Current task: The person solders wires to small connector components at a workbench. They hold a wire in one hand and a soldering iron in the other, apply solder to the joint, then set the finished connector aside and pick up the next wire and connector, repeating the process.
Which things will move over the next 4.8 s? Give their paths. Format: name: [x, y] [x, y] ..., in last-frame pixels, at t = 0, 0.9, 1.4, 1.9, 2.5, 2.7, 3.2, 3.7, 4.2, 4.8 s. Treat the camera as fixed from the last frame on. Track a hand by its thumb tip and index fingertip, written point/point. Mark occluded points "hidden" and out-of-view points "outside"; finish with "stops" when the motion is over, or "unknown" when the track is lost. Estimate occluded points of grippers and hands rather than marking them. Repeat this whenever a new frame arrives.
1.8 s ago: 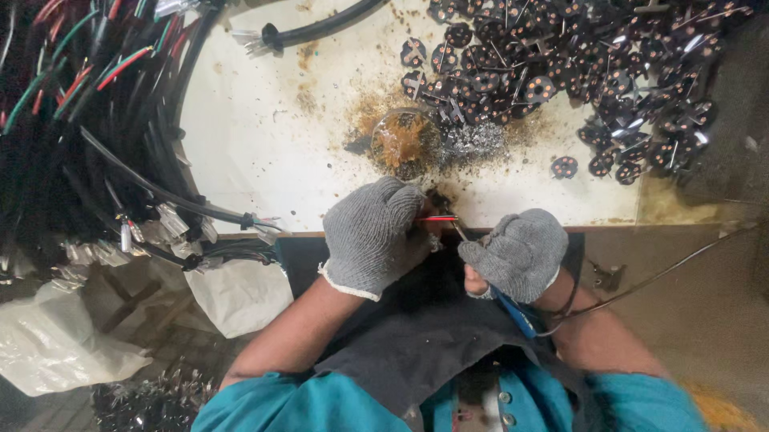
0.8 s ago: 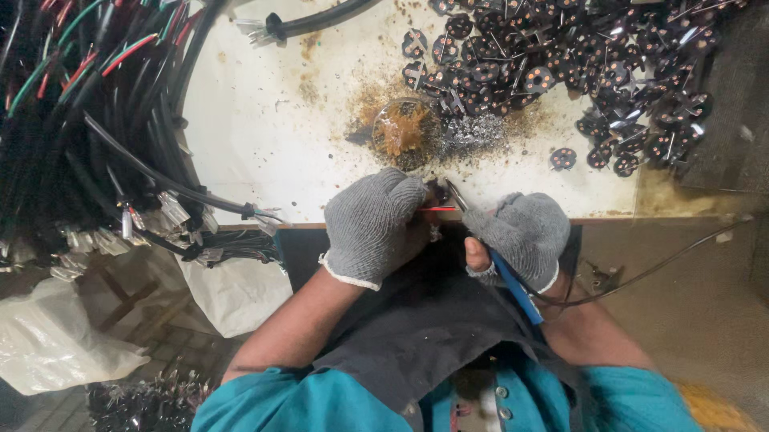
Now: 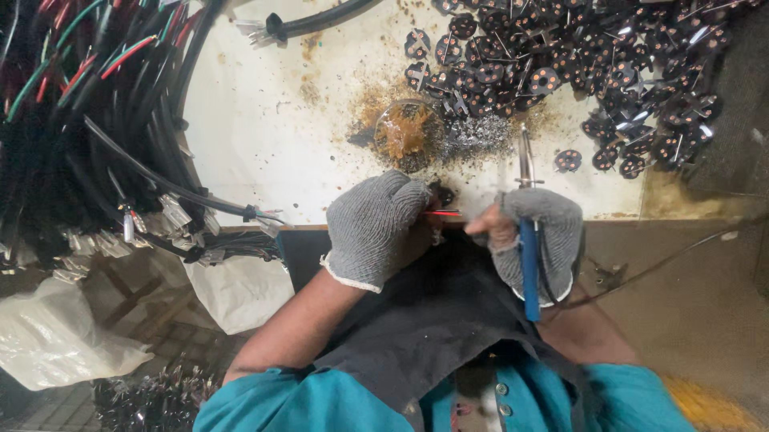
blue-handled soldering iron: [527, 226] [527, 234] [520, 253] [514, 237] [525, 221] [521, 222] [516, 220] [515, 215] [514, 245] [481, 230]
black cable with red and green wires: [424, 215] [428, 232] [421, 245] [419, 241] [332, 148] [330, 144] [332, 137] [336, 191] [411, 242] [401, 211]
round black connector: [442, 196] [440, 209] [439, 217] [430, 210] [349, 105] [349, 102] [351, 96] [362, 139] [448, 226] [421, 196]
left hand: [429, 220]/[427, 203] [438, 238]/[430, 234] [435, 256]/[425, 250] [433, 255]/[418, 249] [362, 149]/[348, 149] [360, 144]/[345, 143] [359, 140]/[348, 137] [370, 188]/[352, 190] [439, 263]/[425, 258] [409, 227]/[404, 213]
right hand: [464, 217]/[477, 201] [451, 232]/[459, 224] [446, 251]/[456, 242] [446, 242]/[454, 239] [464, 206]/[472, 201] [459, 204]/[471, 206] [460, 203]/[468, 203] [455, 203]/[461, 197] [439, 236]/[451, 212] [439, 220]/[439, 203]

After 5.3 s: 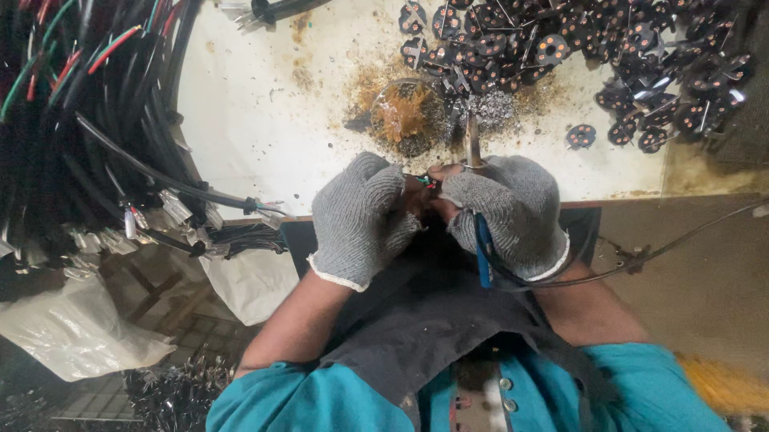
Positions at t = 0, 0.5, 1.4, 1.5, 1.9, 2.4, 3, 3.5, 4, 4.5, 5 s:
blue-handled soldering iron: [478, 210] [476, 208] [489, 257] [488, 254] [487, 252] [499, 250] [493, 256] [493, 250] [520, 205] [637, 174] [558, 197]
black cable with red and green wires: [411, 192] [413, 185] [419, 190] [419, 189] [421, 187] [421, 187] [421, 189] [422, 184] [422, 181] stops
round black connector: [580, 136] [580, 136] [580, 136] [580, 136] [580, 136] [580, 136] [580, 136] [580, 136] [580, 136] [582, 134] [481, 178]
left hand: [415, 206]/[409, 193] [422, 187]/[407, 186] [429, 191]/[414, 192] [428, 193]/[411, 194] [430, 186]/[409, 192] [427, 189]/[412, 190] [431, 193]/[412, 196] [427, 188]/[413, 195] [422, 180]/[412, 185] [426, 182]/[410, 188] [430, 179]/[411, 186]
right hand: [444, 196]/[440, 183] [432, 209]/[441, 186] [470, 251]/[467, 232] [470, 254]/[470, 240] [465, 249]/[470, 240] [477, 243]/[476, 226] [468, 251]/[463, 234] [472, 239]/[469, 226] [487, 227]/[492, 211] [578, 142]/[627, 136] [505, 177]/[507, 164]

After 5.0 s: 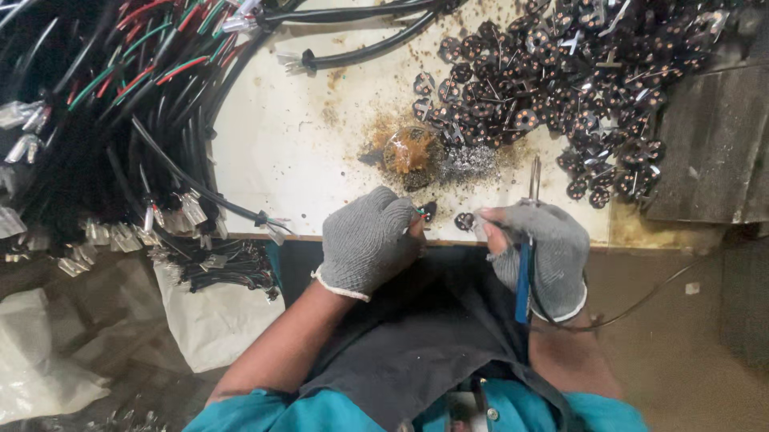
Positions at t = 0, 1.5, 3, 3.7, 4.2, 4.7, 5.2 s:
blue-handled soldering iron: [527, 241] [469, 248] [498, 241] [516, 232] [467, 245] stops
black cable with red and green wires: [415, 217] [416, 219] [411, 215] [362, 222] outside hidden hidden
round black connector: [427, 211] [428, 211] [435, 208] [459, 157] hidden hidden hidden
round black connector: [465, 221] [450, 209] hidden [432, 207] [430, 213] stops
bundle of black cables with connectors: [354, 17] [354, 17] [354, 17] [354, 17] outside outside outside
left hand: [421, 220]/[403, 224] [418, 221]/[406, 221] [423, 226]/[409, 222] [357, 235]/[360, 222] [350, 38]/outside outside outside
right hand: [485, 221]/[487, 211] [451, 224]/[443, 219] [468, 212]/[456, 195] [456, 228]/[471, 195] [449, 224]/[442, 217] [442, 226]/[440, 224] [439, 221]/[434, 210]

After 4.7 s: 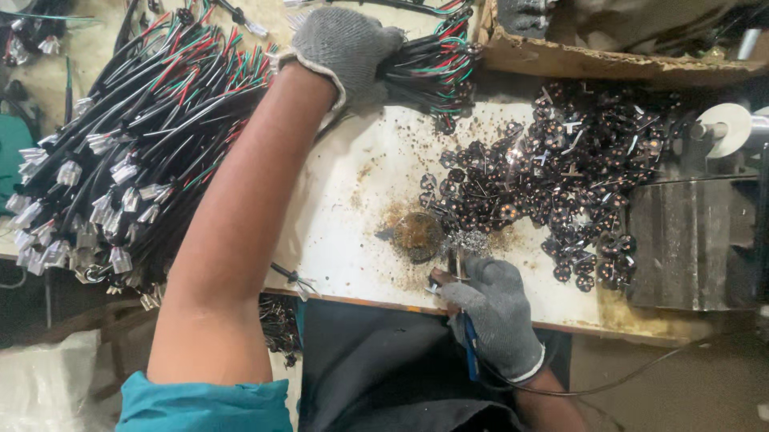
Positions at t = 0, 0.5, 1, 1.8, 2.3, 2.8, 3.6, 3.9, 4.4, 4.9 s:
blue-handled soldering iron: [466, 316] [469, 316] [470, 314] [465, 317] [453, 313] [463, 308] [475, 305] [478, 303] [477, 302] [526, 351]
bundle of black cables with connectors: [382, 67] [389, 70] [381, 56] outside outside outside hidden hidden hidden hidden
black cable with red and green wires: hidden hidden hidden hidden hidden hidden hidden [199, 249] [188, 294] [391, 339]
left hand: [386, 91]/[391, 45] [377, 117]/[396, 41] [387, 83]/[399, 39] outside unknown
right hand: [446, 297]/[443, 295] [445, 293]/[440, 283] [445, 292]/[443, 278] [439, 300]/[448, 282] [440, 314]/[441, 295] [438, 298]/[447, 277] [437, 293]/[449, 278] [437, 296]/[452, 281] [437, 294]/[453, 279] [457, 343]/[464, 326]

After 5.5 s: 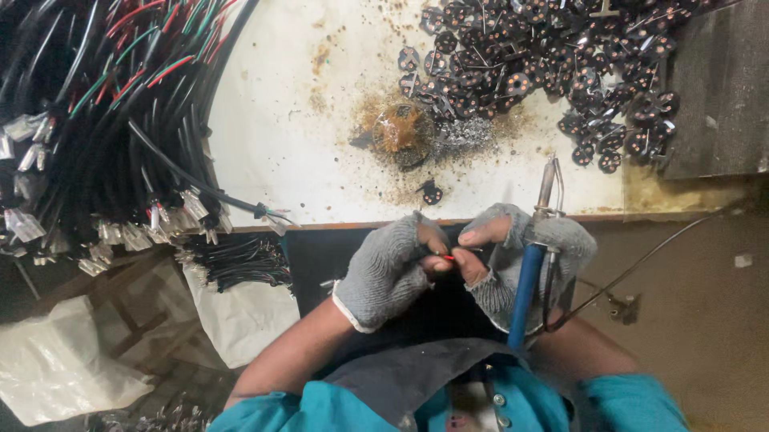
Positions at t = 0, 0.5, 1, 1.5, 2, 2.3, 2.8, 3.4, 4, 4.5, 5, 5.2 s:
blue-handled soldering iron: [533, 250] [522, 274] [539, 241] [520, 233] [524, 236] [513, 229] [530, 222] [485, 234] [502, 229] [488, 252] [490, 278] [488, 283]
black cable with red and green wires: [430, 256] [431, 236] [420, 254] [411, 244] [421, 250] [415, 250] [352, 231] [335, 168] [386, 244] [404, 235] [409, 236] [411, 233]
left hand: [441, 266]/[438, 253] [437, 248]/[431, 235] [436, 262]/[444, 234] [435, 247]/[427, 244] [438, 255]/[430, 246] [440, 256]/[429, 247] [390, 201]/[378, 210] [371, 165]/[358, 164] [404, 234]/[401, 230] [414, 233]/[414, 221] [416, 237]/[408, 225] [415, 242]/[407, 225]
right hand: [455, 247]/[469, 239] [461, 249]/[468, 244] [465, 248]/[470, 246] [455, 255]/[460, 238] [450, 240]/[460, 235] [447, 246]/[458, 238] [459, 206]/[472, 206] [447, 219]/[453, 218] [453, 240]/[468, 217] [461, 261]/[473, 229] [464, 272]/[470, 260] [464, 272]/[462, 263]

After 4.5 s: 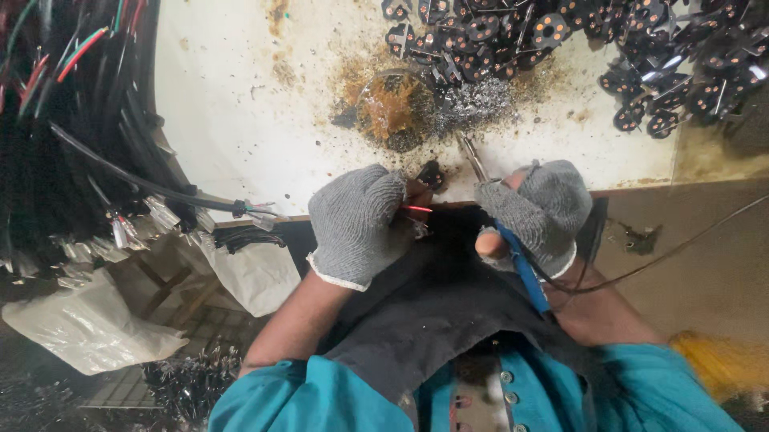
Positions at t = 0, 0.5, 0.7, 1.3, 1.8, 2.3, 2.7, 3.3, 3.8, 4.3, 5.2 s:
blue-handled soldering iron: [502, 226] [504, 249] [502, 251] [495, 249] [508, 245] [495, 245] [494, 240] [520, 197] [502, 186] [507, 195] [512, 218]
round black connector: [430, 176] [430, 176] [430, 176] [430, 176] [430, 176] [430, 176] [430, 176] [430, 176] [432, 172] [416, 173] [385, 175]
black cable with red and green wires: [406, 209] [412, 209] [414, 206] [418, 203] [419, 196] [420, 200] [421, 194] [417, 191] [420, 198] [421, 196] [411, 222]
left hand: [418, 205]/[417, 193] [420, 209]/[410, 198] [420, 214]/[409, 198] [421, 213]/[416, 193] [420, 201]/[418, 189] [420, 208]/[419, 192] [426, 203]/[413, 192] [425, 201]/[420, 186] [425, 205]/[414, 190] [432, 200]/[412, 189] [435, 232]/[420, 224]
right hand: [471, 239]/[485, 197] [475, 241]/[481, 230] [476, 239]/[473, 231] [472, 245]/[479, 248] [481, 243]/[477, 229] [487, 243]/[483, 232] [480, 238]/[478, 225] [472, 217]/[480, 200] [457, 184]/[448, 171] [438, 198]/[446, 194] [440, 223]/[449, 219]

